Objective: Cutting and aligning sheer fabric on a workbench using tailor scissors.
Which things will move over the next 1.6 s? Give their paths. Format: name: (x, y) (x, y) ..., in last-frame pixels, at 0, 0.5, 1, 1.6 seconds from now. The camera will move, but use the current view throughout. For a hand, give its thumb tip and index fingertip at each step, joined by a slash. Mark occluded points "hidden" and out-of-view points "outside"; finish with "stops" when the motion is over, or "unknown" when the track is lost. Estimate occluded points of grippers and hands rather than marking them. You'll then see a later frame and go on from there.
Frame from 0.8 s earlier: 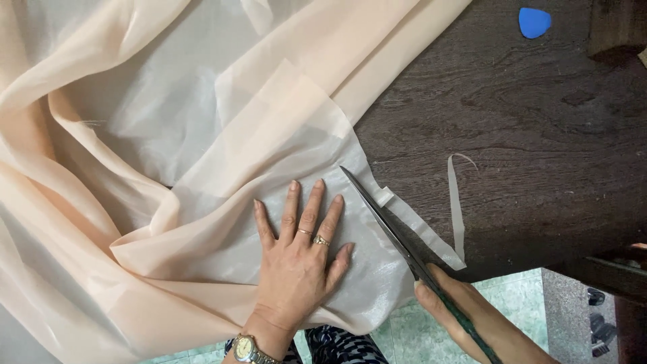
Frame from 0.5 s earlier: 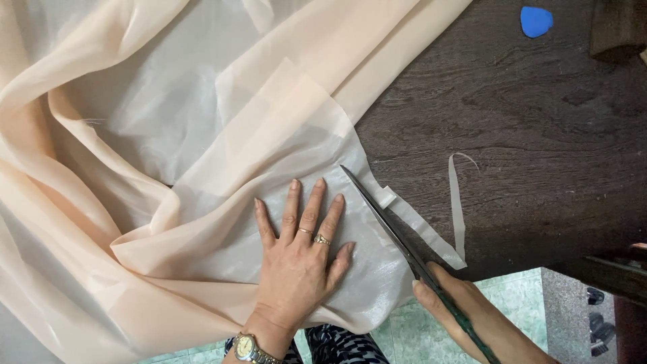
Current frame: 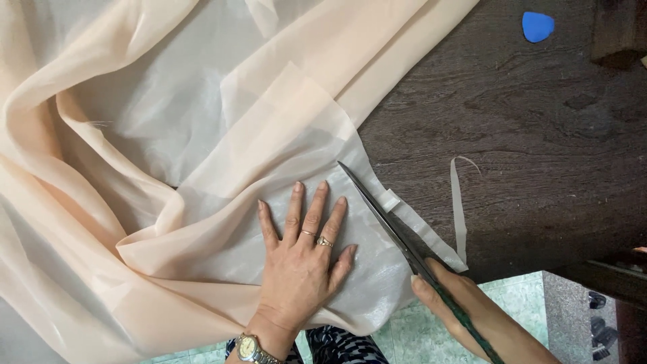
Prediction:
green-handled tailor scissors: (412, 257) (412, 257) (419, 268) (415, 263)
left hand: (355, 248)/(343, 199) (356, 249)/(344, 200) (341, 249)/(344, 210) (346, 249)/(344, 209)
right hand: (406, 275)/(399, 262) (407, 273)/(394, 271) (418, 290)/(412, 268) (409, 282)/(399, 280)

